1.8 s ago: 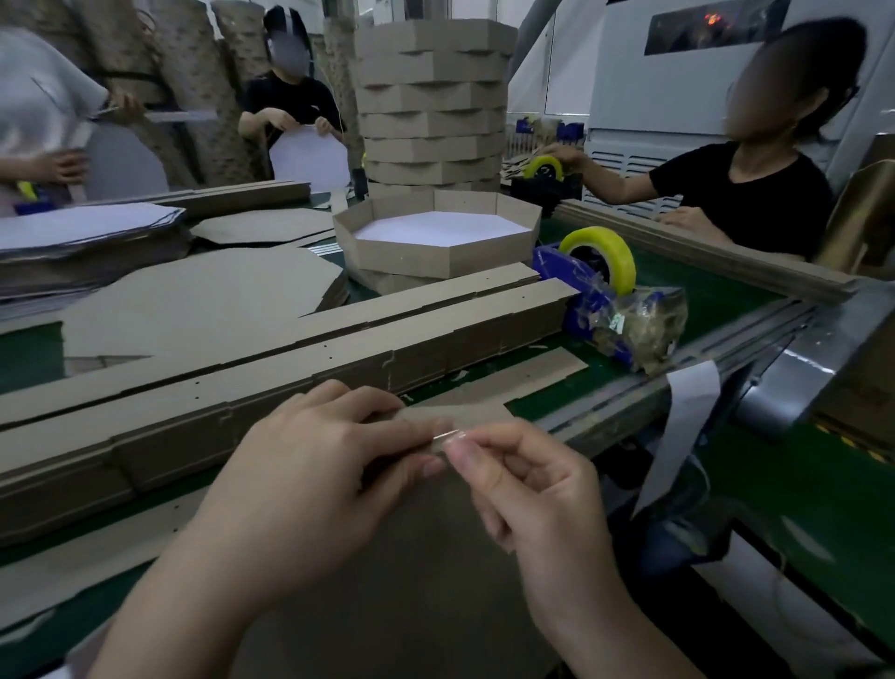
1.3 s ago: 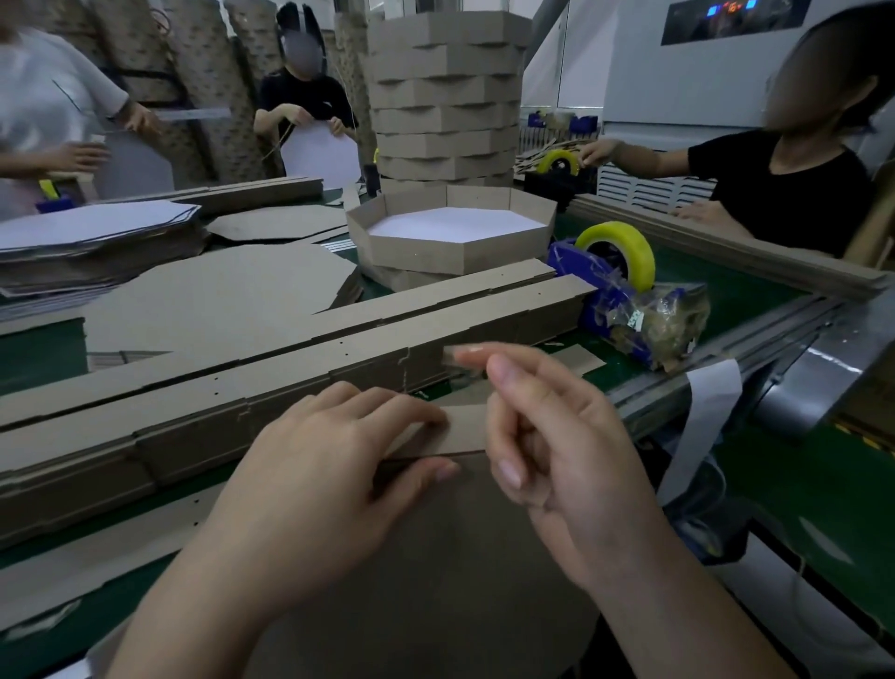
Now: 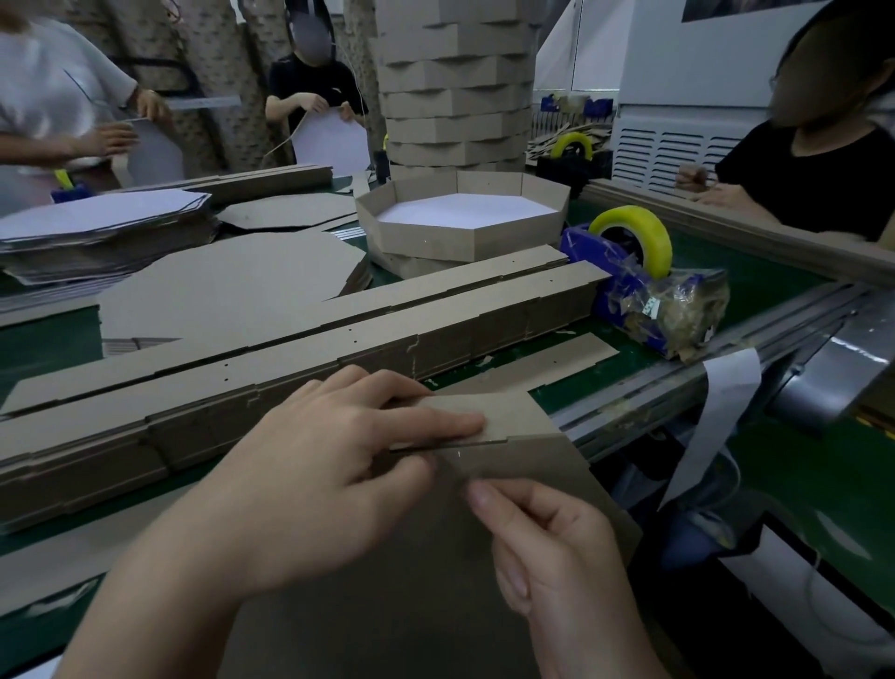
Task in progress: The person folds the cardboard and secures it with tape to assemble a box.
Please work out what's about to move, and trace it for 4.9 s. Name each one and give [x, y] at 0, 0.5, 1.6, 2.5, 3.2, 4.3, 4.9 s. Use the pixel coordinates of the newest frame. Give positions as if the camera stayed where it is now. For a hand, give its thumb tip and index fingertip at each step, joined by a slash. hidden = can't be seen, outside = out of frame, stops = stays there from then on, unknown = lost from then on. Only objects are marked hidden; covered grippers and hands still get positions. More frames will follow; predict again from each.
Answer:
octagonal cardboard box base with side wall: [413, 581] [419, 588] [439, 619] [416, 659] [470, 624] [470, 617] [483, 600]
left hand: [445, 449]/[509, 418] [488, 448]/[475, 442] [488, 542]/[496, 461] [374, 565]/[424, 500] [450, 525]/[488, 468] [484, 477]/[520, 444] [493, 468]/[527, 433]
right hand: [468, 508]/[450, 508] [448, 489]/[439, 518] [547, 441]/[527, 467] [470, 489]/[447, 436] [543, 442]/[522, 467] [683, 268]/[692, 281] [731, 294]/[747, 298]

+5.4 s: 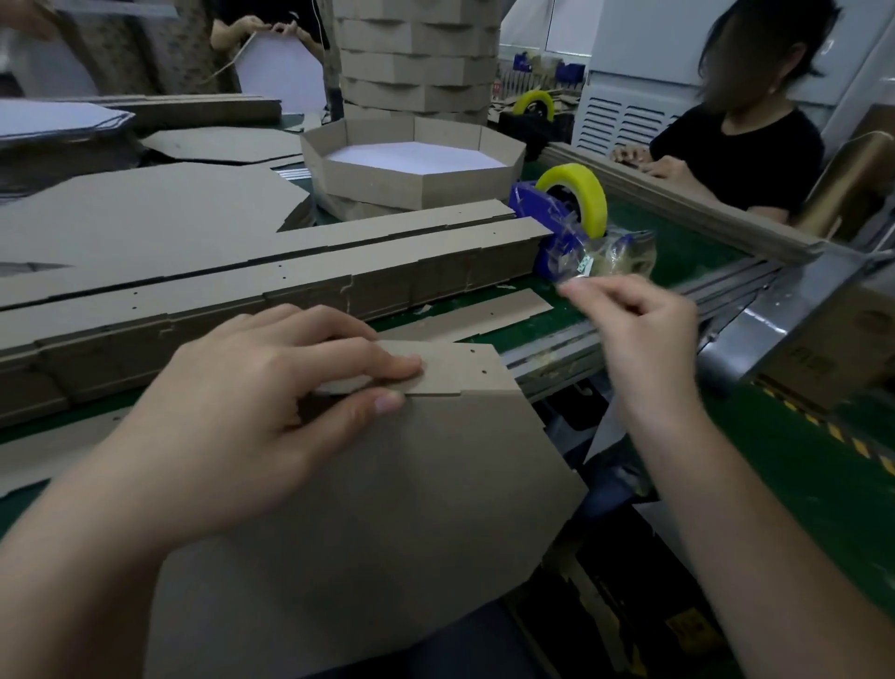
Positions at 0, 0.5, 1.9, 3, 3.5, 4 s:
octagonal cardboard box base with side wall: [371, 518] [337, 529] [322, 553] [395, 528] [466, 515] [416, 538]
piece of clear tape: [564, 274] [424, 369] [400, 414] hidden hidden hidden
left hand: [397, 391]/[427, 371] [378, 392]/[398, 377] [418, 381]/[380, 401] unknown
right hand: [565, 283]/[562, 281] [416, 390]/[392, 388] [395, 435]/[383, 523] [563, 378]/[530, 354] [633, 358]/[573, 326] [481, 378]/[449, 352]

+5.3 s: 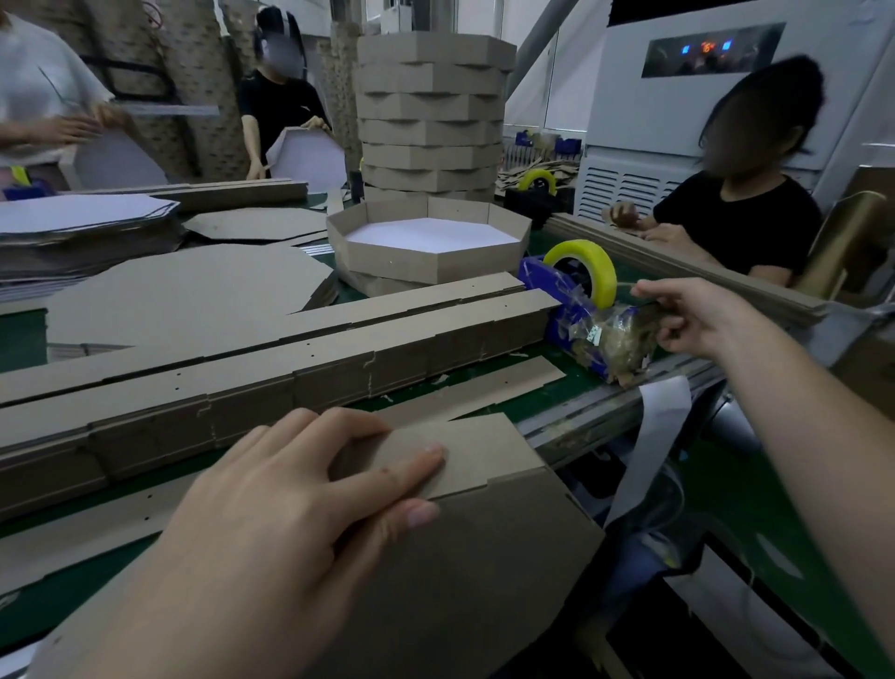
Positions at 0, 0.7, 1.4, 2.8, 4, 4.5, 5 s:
octagonal cardboard box base with side wall: [420, 574] [426, 575] [424, 593] [425, 623] [483, 600] [432, 616] [435, 584]
piece of clear tape: [625, 286] [650, 327] [475, 397] [457, 493] hidden hidden hidden
left hand: [423, 501]/[442, 473] [431, 491]/[446, 453] [434, 496]/[432, 479] [461, 479]/[424, 509] [498, 555]/[519, 451] [456, 510]/[475, 487] [446, 493]/[465, 471]
right hand: [632, 292]/[627, 301] [659, 332]/[659, 343] [490, 444]/[476, 452] [450, 537]/[415, 552] [607, 423]/[573, 401] [490, 450]/[466, 426] [485, 437]/[469, 422]

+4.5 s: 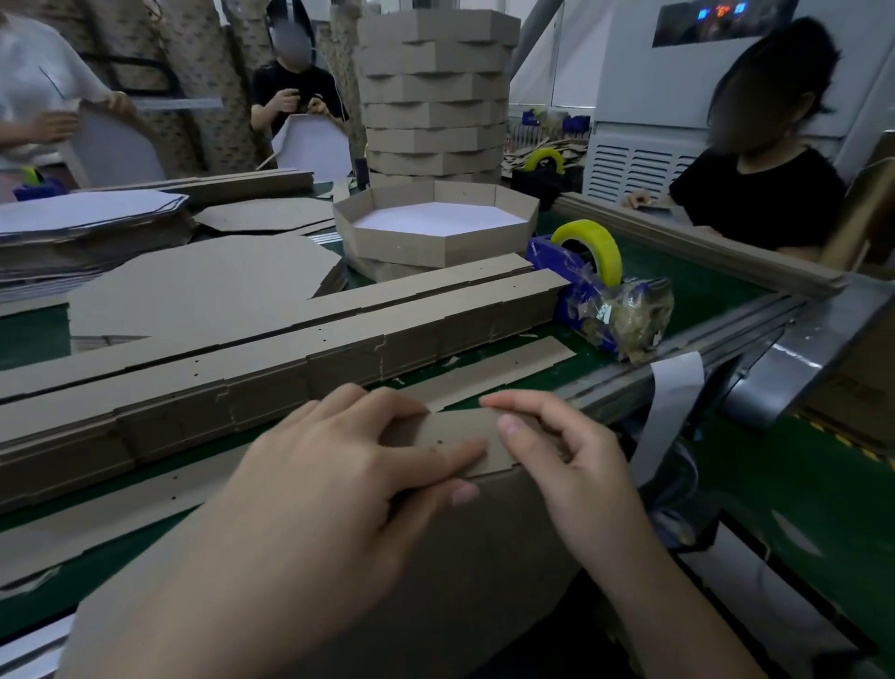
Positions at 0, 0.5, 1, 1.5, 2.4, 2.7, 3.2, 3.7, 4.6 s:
octagonal cardboard box base with side wall: [447, 581] [449, 551] [443, 530] [456, 534] [451, 545] [451, 557] [440, 576] [430, 590] [387, 639]
piece of clear tape: hidden hidden hidden [635, 259] [640, 312] [490, 434] [471, 457] [469, 464] hidden
left hand: [467, 480]/[486, 459] [457, 464]/[476, 444] [457, 450]/[478, 436] [469, 450]/[487, 438] [469, 459]/[475, 449] [458, 466]/[455, 465] [447, 484]/[452, 472] [464, 459]/[474, 463] [434, 496]/[411, 473]
right hand: [501, 424]/[476, 402] [495, 412]/[479, 398] [597, 259]/[591, 269] [641, 258]/[639, 270] [642, 320]/[644, 329] [508, 458]/[478, 464] [484, 467]/[457, 496] [476, 493]/[436, 510] [473, 450]/[452, 492]

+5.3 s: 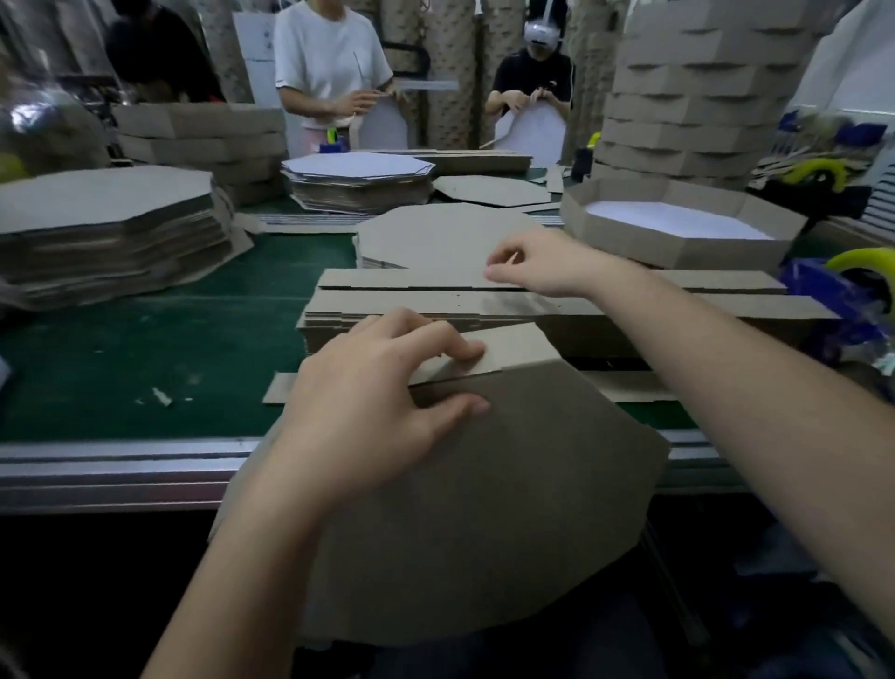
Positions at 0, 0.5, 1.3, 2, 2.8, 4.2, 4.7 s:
octagonal cardboard box base with side wall: [454, 504] [432, 471] [421, 491] outside [889, 669] [683, 608] [653, 572]
long creased cardboard strip: [545, 280] [548, 280] [533, 122] hidden outside [812, 443] [750, 442]
left hand: [493, 400]/[480, 354] [441, 380]/[430, 340] [395, 392]/[399, 319] [544, 496]/[534, 361] [596, 486]/[603, 395] [513, 487]/[527, 422] [602, 449]/[616, 398]
right hand: [484, 269]/[485, 267] [439, 284]/[446, 265] [434, 154]/[436, 75] unknown

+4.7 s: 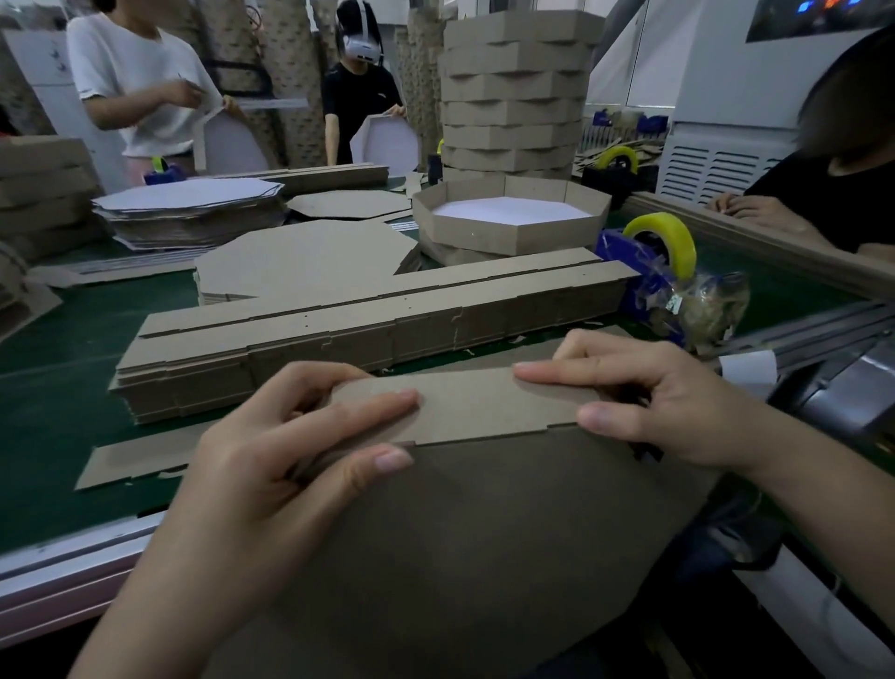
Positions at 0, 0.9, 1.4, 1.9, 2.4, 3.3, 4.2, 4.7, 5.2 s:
octagonal cardboard box base with side wall: [475, 546] [459, 519] [467, 497] [495, 500] [498, 504] [497, 491] [501, 494] [490, 502] [481, 509]
long creased cardboard strip: [545, 399] [544, 380] [536, 374] [560, 382] [569, 379] [566, 373] [576, 374] [562, 368] [565, 370]
piece of clear tape: hidden hidden hidden hidden hidden [731, 268] [752, 317] [581, 307] [531, 385]
left hand: [398, 443]/[416, 389] [448, 415]/[478, 380] [467, 404]/[497, 369] [480, 401]/[504, 374] [509, 398]/[528, 380] [496, 399]/[521, 367] [510, 396]/[534, 365] [506, 393]/[507, 381] [494, 402]/[503, 385]
right hand: [571, 404]/[514, 367] [561, 386]/[506, 354] [547, 390]/[486, 355] [559, 413]/[506, 353] [719, 234]/[711, 246] [739, 259]/[748, 259] [768, 309]/[771, 321] [592, 328]/[588, 338] [545, 397]/[521, 424]

